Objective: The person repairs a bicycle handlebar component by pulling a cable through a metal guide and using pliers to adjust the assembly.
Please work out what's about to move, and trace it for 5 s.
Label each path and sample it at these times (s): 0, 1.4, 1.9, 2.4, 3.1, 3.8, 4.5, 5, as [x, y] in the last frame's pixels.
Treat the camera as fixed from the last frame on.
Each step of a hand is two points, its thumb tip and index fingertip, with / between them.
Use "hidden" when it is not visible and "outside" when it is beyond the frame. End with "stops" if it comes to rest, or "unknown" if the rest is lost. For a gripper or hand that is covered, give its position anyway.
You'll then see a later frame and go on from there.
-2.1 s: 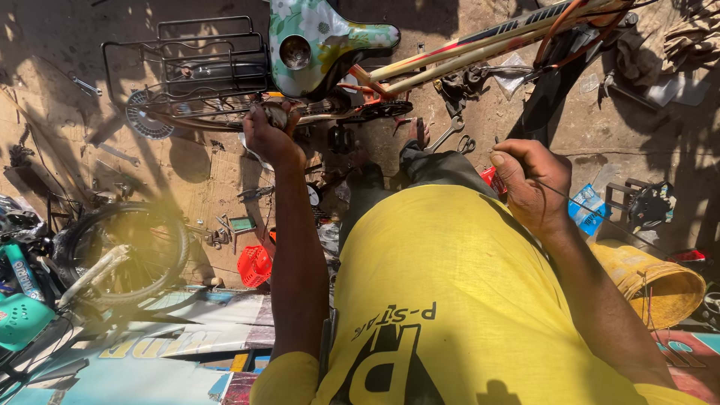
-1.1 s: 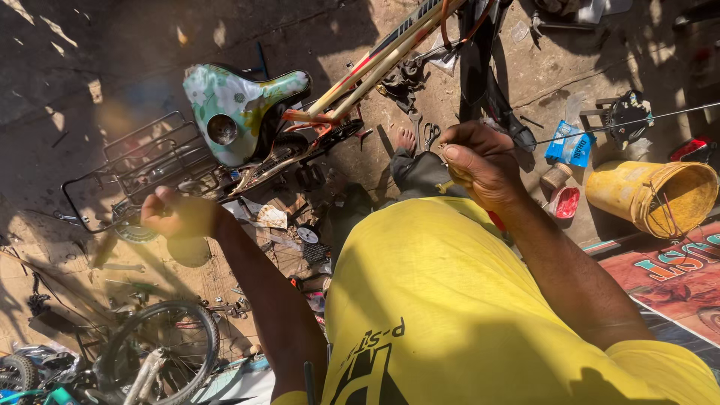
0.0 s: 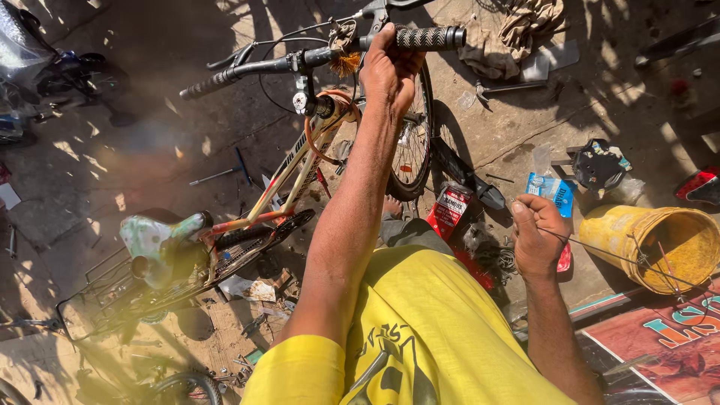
cream and orange bicycle: [292, 174] [289, 194] [296, 185] [295, 202] [300, 191] [300, 191] [300, 191] [292, 192]
thin hooked metal wire: [624, 259] outside [299, 383] [281, 155] [303, 174] [311, 168] [371, 153] [428, 138]
long-handled metal pliers: hidden hidden [218, 352] [188, 284] [189, 275] hidden hidden [132, 233]
left hand: [386, 28]/[393, 29] [357, 217]/[360, 208] [359, 223]/[360, 212] [334, 244]/[335, 224] [213, 250]/[218, 237] [164, 226]/[130, 229] [164, 239]/[134, 238] [303, 196]/[291, 187]
right hand: [516, 207]/[519, 201] outside [220, 403]/[229, 399] [237, 218]/[237, 219] [243, 243]/[246, 245] [231, 226]/[236, 226] [233, 223]/[231, 221] [351, 168]/[348, 168]

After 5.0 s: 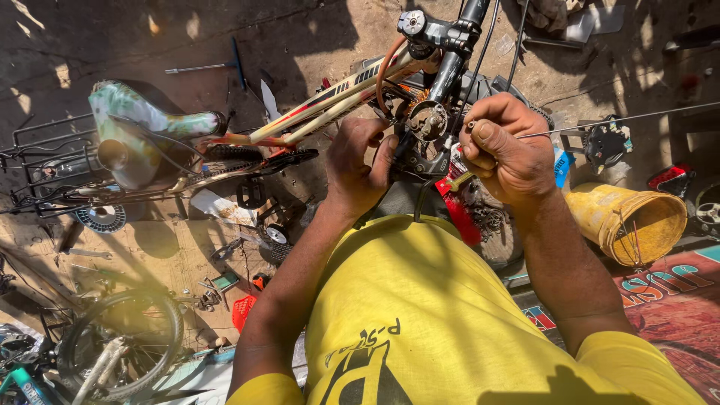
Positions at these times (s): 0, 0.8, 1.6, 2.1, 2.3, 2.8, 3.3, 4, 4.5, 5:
thin hooked metal wire: [619, 120] [551, 166] [476, 235] [486, 225] [481, 216] [532, 288] [530, 280] [541, 255] [502, 266] [522, 280]
left hand: [395, 139]/[385, 125] [420, 183]/[420, 173] [405, 159]/[400, 152] [407, 152]/[402, 144] [407, 141]/[403, 133] [413, 170]/[410, 162] [422, 175]/[417, 165] [425, 175]/[422, 164] [419, 175]/[423, 163] [426, 171]/[427, 164]
right hand: [483, 124]/[470, 121] [434, 163]/[430, 153] [442, 128]/[448, 113] [440, 119]/[446, 101] [437, 119]/[443, 93] [440, 169]/[441, 155] [431, 176]/[430, 165] [437, 174]/[436, 167] [434, 174]/[436, 162] [436, 175]/[435, 161]

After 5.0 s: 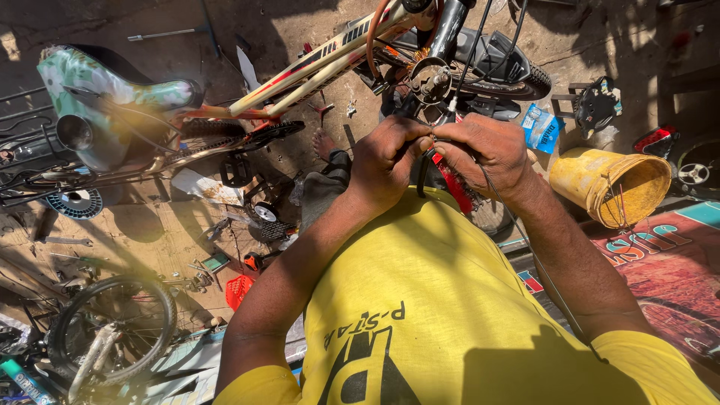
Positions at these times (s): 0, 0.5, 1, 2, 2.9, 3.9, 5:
cream and orange bicycle: [306, 77] [302, 78] [302, 80] [280, 94] [236, 85] stops
thin hooked metal wire: [534, 253] [511, 241] [436, 216] [398, 205] [354, 201] [415, 200] [475, 210]
small silver wrench: hidden hidden hidden hidden [508, 86] hidden [495, 32]
left hand: [428, 141]/[429, 133] [395, 120]/[395, 108] [424, 102]/[418, 79] [404, 112]/[392, 89] [393, 103]/[381, 85] [394, 100]/[383, 69] [393, 111]/[385, 77]
right hand: [439, 145]/[437, 130] [440, 135]/[444, 126] [443, 105]/[447, 96] [426, 96]/[431, 92] [427, 85]/[429, 90] [419, 94]/[421, 92] [446, 116]/[431, 105]

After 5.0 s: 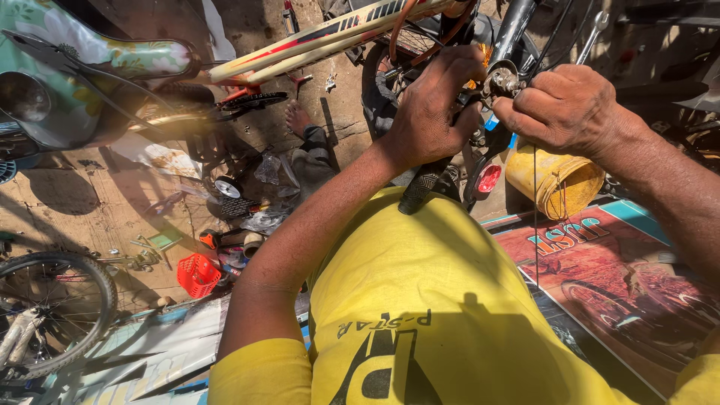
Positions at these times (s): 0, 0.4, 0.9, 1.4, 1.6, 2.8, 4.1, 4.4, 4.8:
cream and orange bicycle: [298, 52] [315, 47] [387, 30] [408, 42] [396, 51] [398, 32] [388, 18] [363, 23] [338, 20]
thin hooked metal wire: [536, 214] [552, 259] [583, 235] [640, 206] [639, 210] [635, 77] [524, 237] [501, 199] [513, 201]
small silver wrench: [591, 40] hidden hidden hidden hidden hidden hidden [634, 46] [638, 30]
left hand: [474, 109]/[480, 73] [494, 127]/[499, 100] [513, 121]/[516, 117] [533, 146]/[537, 135] [533, 151]/[539, 141] [551, 25]/outside [506, 83]/[510, 72] [484, 57]/[486, 42] [493, 55]/[496, 39]
right hand: [511, 117]/[502, 104] [522, 133]/[524, 129] [554, 135]/[560, 103] [527, 156]/[520, 148] [526, 155]/[524, 145] [557, 76]/[545, 80] [532, 98]/[545, 89] [528, 84]/[530, 71] [541, 79]/[537, 63]

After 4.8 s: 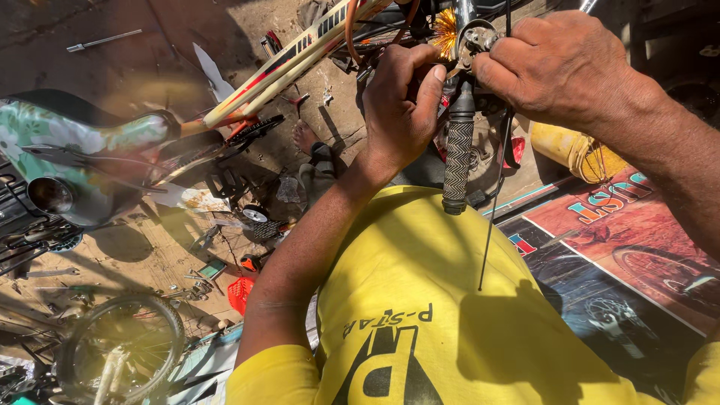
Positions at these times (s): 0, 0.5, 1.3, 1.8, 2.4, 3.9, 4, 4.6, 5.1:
cream and orange bicycle: [281, 73] [269, 82] [262, 83] [276, 85] [303, 87] [319, 80] [318, 82] [317, 77] [311, 78]
thin hooked metal wire: [495, 202] [541, 192] [543, 175] [565, 194] [463, 218] [666, 5] [654, 9] [708, 84] [693, 76]
small silver wrench: [587, 7] [566, 10] outside hidden hidden hidden hidden hidden hidden
left hand: [438, 67]/[436, 53] [440, 72]/[436, 59] [447, 96]/[466, 52] [457, 96]/[473, 51] [452, 91]/[478, 57] [469, 90]/[451, 65] [472, 88]/[454, 62] [484, 91]/[463, 45] [484, 90]/[464, 45]
right hand: [500, 75]/[490, 61] [489, 85]/[484, 64] [504, 60]/[479, 67] [491, 74]/[499, 64] [487, 91]/[489, 73] [580, 46]/[556, 36] [560, 50]/[540, 37] [537, 63]/[525, 56] [513, 61]/[508, 57]

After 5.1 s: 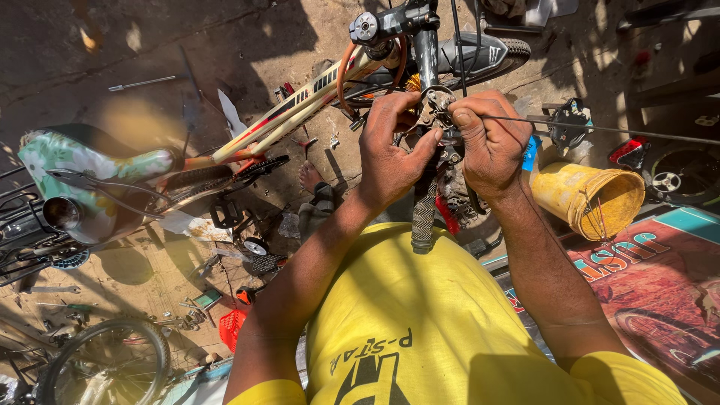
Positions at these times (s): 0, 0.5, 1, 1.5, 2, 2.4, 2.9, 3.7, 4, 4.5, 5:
cream and orange bicycle: [290, 115] [287, 115] [285, 115] [291, 116] [293, 119] [284, 120] [282, 125] [273, 127] [274, 129] [275, 128] [288, 121]
thin hooked metal wire: [602, 128] [597, 150] [590, 120] [595, 123] [596, 139] [577, 135] [576, 129] [562, 94] [562, 105] [563, 86] [571, 65]
left hand: [440, 132]/[420, 95] [438, 129]/[418, 94] [439, 132]/[422, 96] [441, 132]/[435, 104] [439, 132]/[435, 101] [434, 130]/[433, 98] [433, 131]/[432, 99] stops
right hand: [458, 109]/[456, 105] [452, 113]/[453, 108] [453, 109]/[452, 107] [455, 108]/[455, 105] [456, 113]/[459, 105] [448, 110]/[452, 106] [453, 109]/[457, 105] [450, 104]/[452, 106] [448, 103]/[451, 103] [451, 102]/[453, 106] [472, 105]/[464, 107]

